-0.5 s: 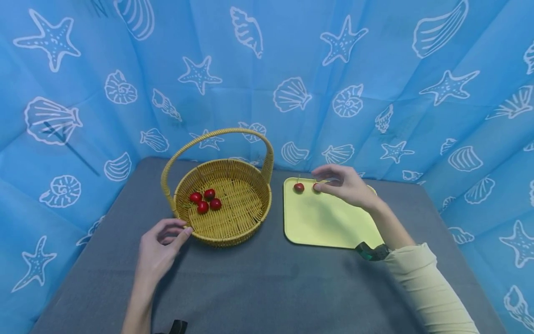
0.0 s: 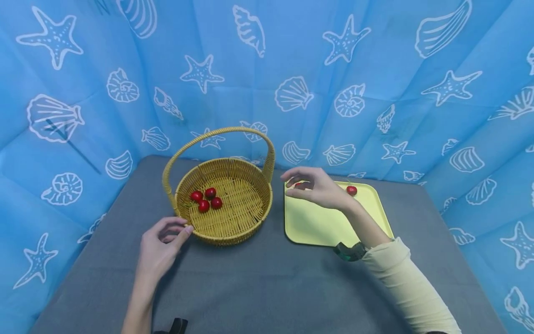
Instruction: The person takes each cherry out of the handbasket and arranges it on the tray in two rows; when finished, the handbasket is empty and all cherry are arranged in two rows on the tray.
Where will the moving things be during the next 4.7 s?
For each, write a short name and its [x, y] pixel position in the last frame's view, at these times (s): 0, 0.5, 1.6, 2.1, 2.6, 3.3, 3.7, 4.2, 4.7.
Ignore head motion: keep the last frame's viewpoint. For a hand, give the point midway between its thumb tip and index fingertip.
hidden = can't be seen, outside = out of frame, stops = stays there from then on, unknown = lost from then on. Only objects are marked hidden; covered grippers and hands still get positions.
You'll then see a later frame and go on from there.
red cherry: [210, 193] [210, 193] [210, 193] [210, 193] [212, 194] [219, 185] [237, 185] [274, 190] [295, 196]
right hand: [289, 188] [252, 191] [215, 182] [217, 191] [216, 196] [222, 187] [240, 188] [278, 193] [299, 200]

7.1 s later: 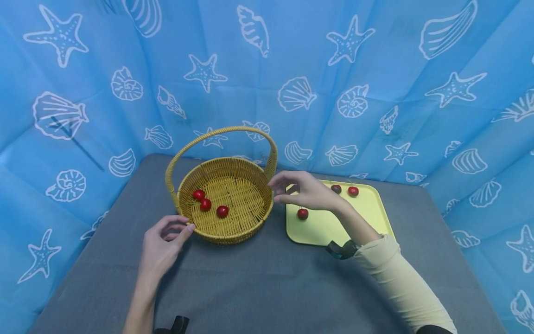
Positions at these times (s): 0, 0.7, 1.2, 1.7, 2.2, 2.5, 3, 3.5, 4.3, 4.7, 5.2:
red cherry: [223, 212] [223, 212] [223, 212] [223, 212] [223, 211] [222, 211] [227, 199] [254, 196] [312, 196] [320, 197] [323, 202]
right hand: [277, 194] [230, 183] [218, 183] [219, 198] [224, 211] [224, 211] [230, 200] [258, 197] [316, 198] [324, 200] [327, 205]

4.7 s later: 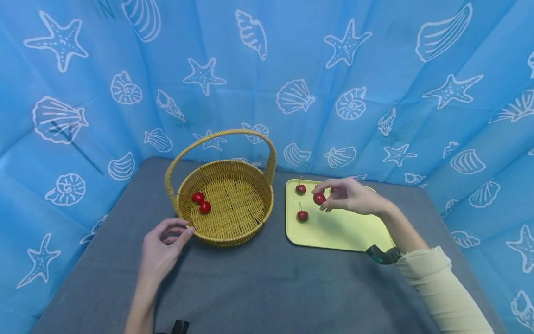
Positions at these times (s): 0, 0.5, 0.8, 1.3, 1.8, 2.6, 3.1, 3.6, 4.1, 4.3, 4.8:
red cherry: [320, 199] [323, 204] [323, 209] [321, 215] stops
right hand: [324, 202] [327, 206] [327, 211] [323, 218] [327, 214] [301, 202] [270, 196] [239, 189] [215, 185] [212, 185] [211, 196]

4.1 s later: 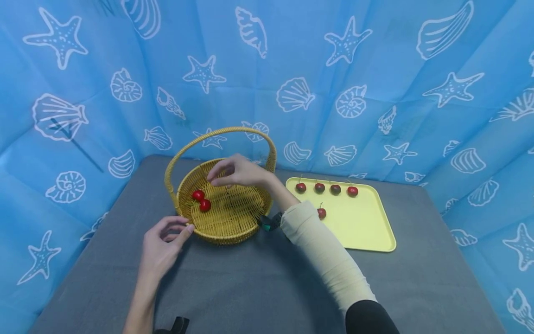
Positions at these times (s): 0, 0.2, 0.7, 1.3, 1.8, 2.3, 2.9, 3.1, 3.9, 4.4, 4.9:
red cherry: [204, 205] [204, 205] [204, 205] [207, 206] [217, 191] [245, 186] [300, 190] [317, 189] [336, 212] stops
right hand: [215, 182] [212, 183] [210, 194] [211, 207] [220, 195] [248, 188] [305, 193] [321, 194] [339, 216] [342, 215] [333, 209]

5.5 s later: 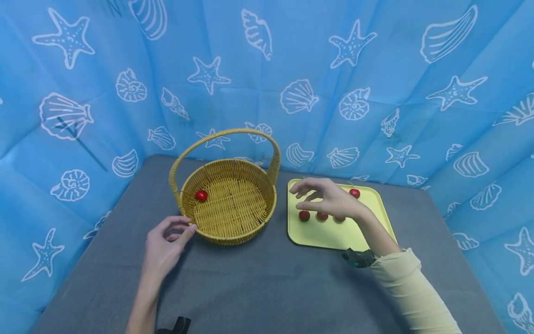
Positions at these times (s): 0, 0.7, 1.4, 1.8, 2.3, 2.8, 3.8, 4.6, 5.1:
red cherry: [201, 196] [201, 196] [201, 196] [201, 196] [202, 196] [210, 187] [297, 180] [354, 211] [354, 216]
right hand: [300, 202] [250, 190] [217, 182] [210, 188] [205, 198] [213, 190] [301, 182] [357, 214] [357, 218]

